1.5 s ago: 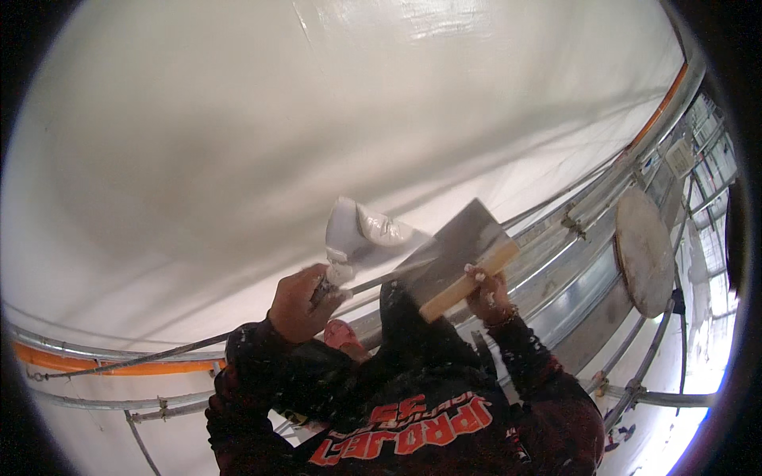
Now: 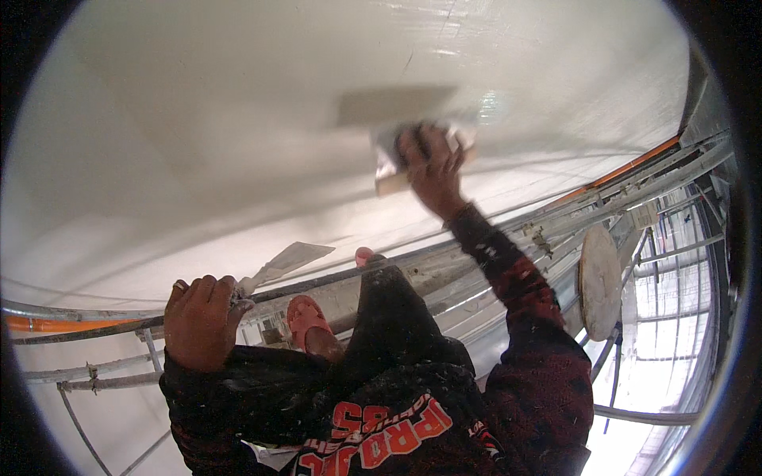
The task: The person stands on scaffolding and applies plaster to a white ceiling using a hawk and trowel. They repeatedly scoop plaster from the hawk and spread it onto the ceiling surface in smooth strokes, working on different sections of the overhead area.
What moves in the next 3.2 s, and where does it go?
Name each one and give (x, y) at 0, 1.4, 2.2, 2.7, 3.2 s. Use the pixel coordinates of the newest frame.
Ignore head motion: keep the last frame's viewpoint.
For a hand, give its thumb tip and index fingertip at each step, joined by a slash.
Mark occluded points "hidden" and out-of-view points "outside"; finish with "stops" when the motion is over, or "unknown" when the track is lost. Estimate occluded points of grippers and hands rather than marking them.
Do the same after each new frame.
wide triangular putty knife: (283, 262) (385, 291) (219, 150) (212, 171) (236, 165)
rectangular steel scraper with wooden grip: (423, 155) (481, 234) (422, 190) (383, 122) (418, 135)
left hand: (239, 310)/(225, 285) (340, 323)/(318, 322) (238, 234)/(221, 236) (215, 251)/(201, 255) (229, 244)/(212, 248)
right hand: (405, 158)/(402, 134) (478, 261)/(464, 243) (411, 211)/(397, 193) (364, 131)/(359, 111) (394, 144)/(391, 121)

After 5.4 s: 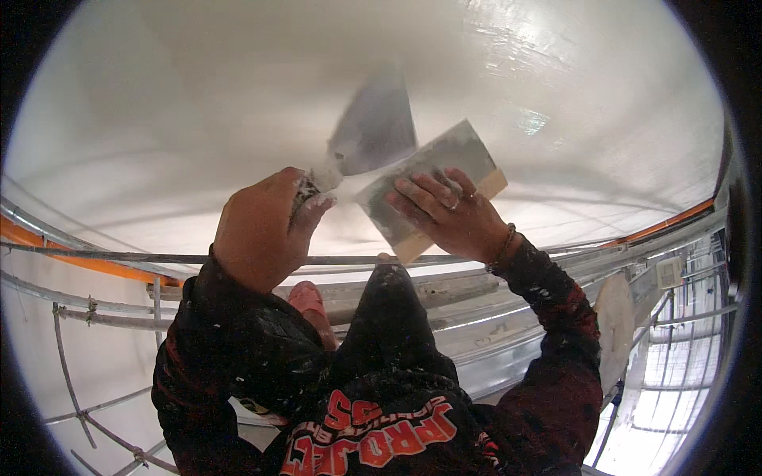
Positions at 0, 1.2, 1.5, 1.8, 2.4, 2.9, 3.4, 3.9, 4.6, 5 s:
wide triangular putty knife: (369, 134) (414, 179) (291, 108) (253, 133) (165, 213) (184, 222) (173, 251) (345, 272) (395, 206) (418, 183)
rectangular steel scraper with wooden grip: (432, 192) (484, 201) (484, 170) (513, 110) (458, 194) (490, 86) (445, 196) (455, 261) (431, 291) (420, 274)
left hand: (325, 204)/(303, 197) (357, 252)/(337, 242) (273, 216)/(262, 205) (238, 214)/(226, 210) (166, 265)/(160, 265) (182, 276)/(170, 270) (177, 298)/(173, 302) (304, 299)/(297, 315) (363, 278)/(342, 239) (365, 198)/(373, 178)
right hand: (416, 219)/(396, 196) (451, 240)/(442, 219) (464, 187)/(457, 165) (496, 120)/(490, 91) (444, 201)/(438, 187) (467, 96)/(465, 68) (430, 204)/(424, 189) (450, 296)/(444, 266) (447, 297)/(443, 286) (458, 265)/(425, 251)

